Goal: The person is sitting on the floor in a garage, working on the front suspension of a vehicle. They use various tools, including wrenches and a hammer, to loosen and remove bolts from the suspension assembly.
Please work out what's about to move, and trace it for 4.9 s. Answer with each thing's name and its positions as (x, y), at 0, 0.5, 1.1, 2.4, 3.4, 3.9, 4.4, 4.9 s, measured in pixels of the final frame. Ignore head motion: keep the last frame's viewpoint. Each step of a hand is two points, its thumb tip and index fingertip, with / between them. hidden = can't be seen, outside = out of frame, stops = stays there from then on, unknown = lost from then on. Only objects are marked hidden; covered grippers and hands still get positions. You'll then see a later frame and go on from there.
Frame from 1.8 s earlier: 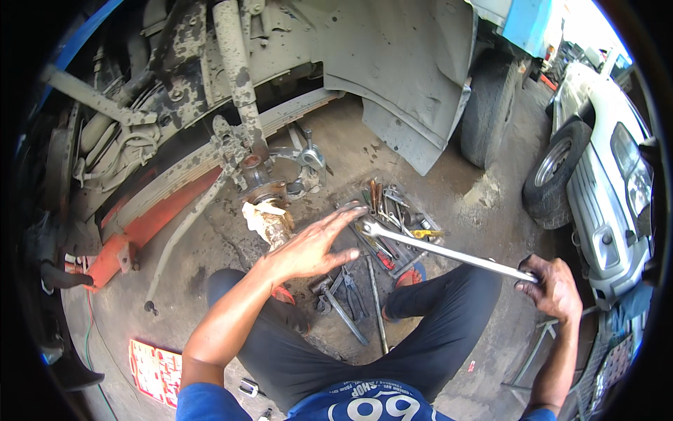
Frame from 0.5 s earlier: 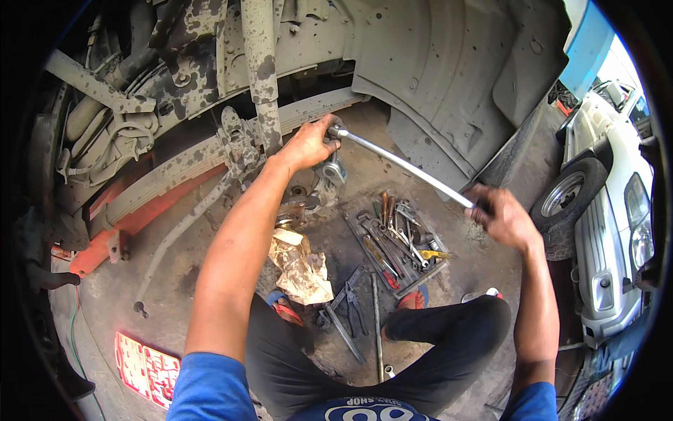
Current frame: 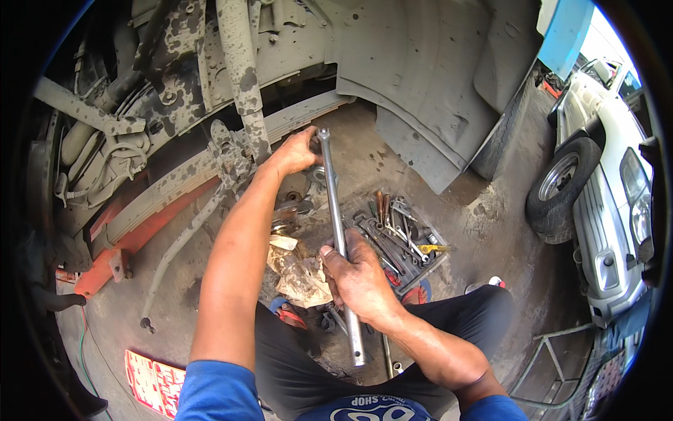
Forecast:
long chrome breaker bar: (339, 237) (445, 197) hidden hidden hidden hidden hidden hidden
left hand: (324, 159)/(317, 132) (329, 154)/(317, 144) (344, 195)/(289, 181) (337, 193)/(301, 186) (334, 193)/(297, 185) (337, 194)/(296, 185) (340, 195)/(307, 187) (329, 193)/(293, 186)
right hand: (323, 249)/(328, 251) (462, 280)/(467, 250) (428, 371)/(432, 367) (323, 153)/(315, 146) (306, 158)/(311, 150) (309, 138)/(293, 140) (301, 137)/(297, 144) (365, 196)/(363, 176)

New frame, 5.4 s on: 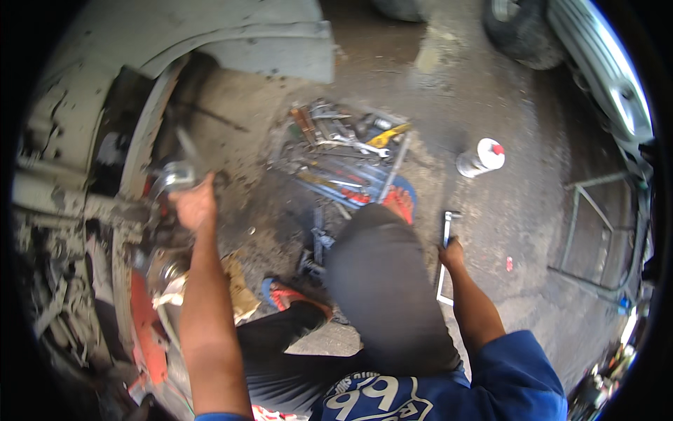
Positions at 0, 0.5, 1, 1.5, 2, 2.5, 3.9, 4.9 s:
right hand: (438, 245)/(448, 241) (443, 230)/(452, 224) (410, 195)/(418, 195) (373, 167)/(367, 152) (371, 153)/(368, 145) (361, 156)/(370, 154) (385, 170)/(387, 165) (391, 166)/(388, 155)

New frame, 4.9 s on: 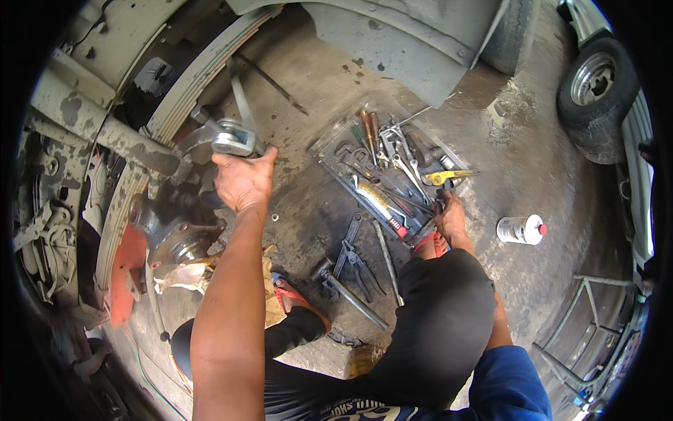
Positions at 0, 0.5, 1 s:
right hand: (440, 205)/(441, 194) (416, 225)/(414, 218) (407, 217)/(407, 217)

